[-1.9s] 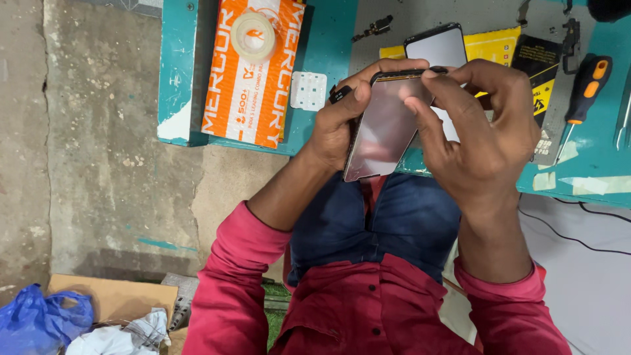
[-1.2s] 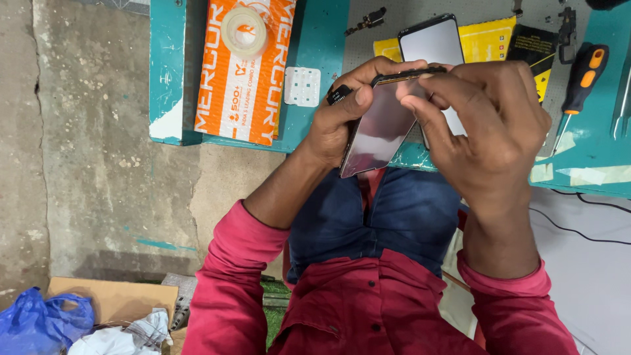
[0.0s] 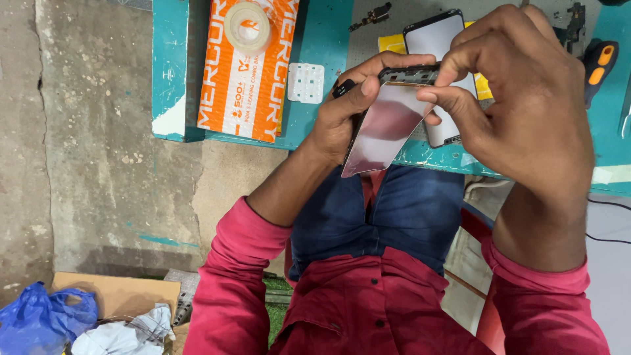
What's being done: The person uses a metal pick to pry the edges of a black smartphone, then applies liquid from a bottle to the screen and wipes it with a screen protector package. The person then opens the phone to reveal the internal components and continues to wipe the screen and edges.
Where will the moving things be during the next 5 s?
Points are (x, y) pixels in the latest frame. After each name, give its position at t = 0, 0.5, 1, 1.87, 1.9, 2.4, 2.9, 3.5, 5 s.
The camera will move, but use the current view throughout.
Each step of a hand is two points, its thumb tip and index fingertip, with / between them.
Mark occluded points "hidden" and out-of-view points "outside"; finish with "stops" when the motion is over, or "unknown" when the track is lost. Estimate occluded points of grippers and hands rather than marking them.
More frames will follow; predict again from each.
black smartphone frame: (386, 106) (384, 107) (379, 106) (401, 112) (401, 113) (402, 110) (412, 126) (414, 133) (423, 133)
silvery display panel with flex cable: (386, 126) (386, 128) (389, 126) (431, 142) (433, 143) (431, 144) (445, 179) (452, 176) (452, 213)
left hand: (370, 80)/(421, 67) (366, 78)/(423, 64) (370, 83)/(424, 65) (405, 121)/(427, 47) (405, 125)/(428, 48) (401, 118)/(425, 51) (422, 194)/(438, 87) (435, 207)/(435, 113) (432, 198)/(409, 117)
right hand: (424, 98)/(457, 83) (425, 92)/(451, 85) (445, 91)/(456, 87) (478, 80)/(487, 79) (480, 83)/(490, 82) (508, 102)/(513, 106) (482, 157)/(499, 157) (490, 160)/(505, 158) (546, 185)/(530, 185)

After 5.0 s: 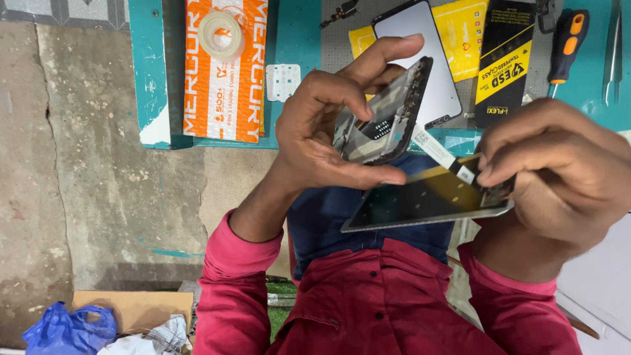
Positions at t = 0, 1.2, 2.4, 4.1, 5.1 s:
black smartphone frame: (383, 120) (377, 128) (351, 73) (328, 75) (330, 67)
silvery display panel with flex cable: (429, 197) (469, 156) (477, 76) (413, 65) (435, 64)
black-bordered replacement screen: (426, 65) (426, 65) (426, 65) hidden (463, 53)
left hand: (401, 182)/(365, 106) (410, 177)/(379, 125) (314, 16)/(380, 18) (273, 25)/(330, 18) (326, 48)/(281, 9)
right hand: (515, 160)/(499, 161) (509, 124)/(522, 135) (537, 26)/(540, 36) (426, 43)/(453, 31) (426, 112)/(480, 91)

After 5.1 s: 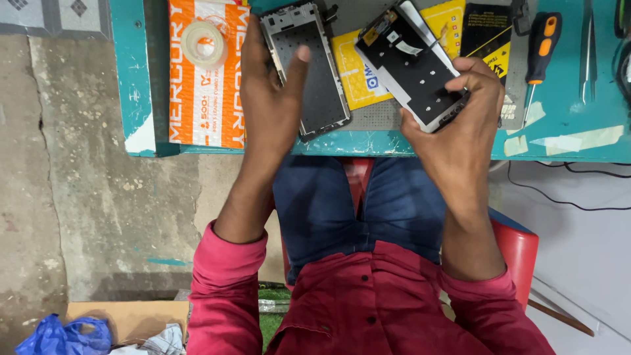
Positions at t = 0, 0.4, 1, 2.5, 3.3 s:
silvery display panel with flex cable: (412, 64) (434, 85) (382, 139) (372, 168) (375, 185)
black-bordered replacement screen: (430, 54) (458, 57) (408, 121) (357, 157) (382, 162)
left hand: (302, 52)/(257, 16) (346, 94)/(323, 50) (359, 141)/(364, 143) (340, 178)/(373, 150) (349, 182)/(358, 173)
right hand: (407, 113)/(456, 90) (417, 135)/(492, 127) (401, 169)/(430, 133) (390, 187)/(400, 165) (421, 170)/(410, 141)

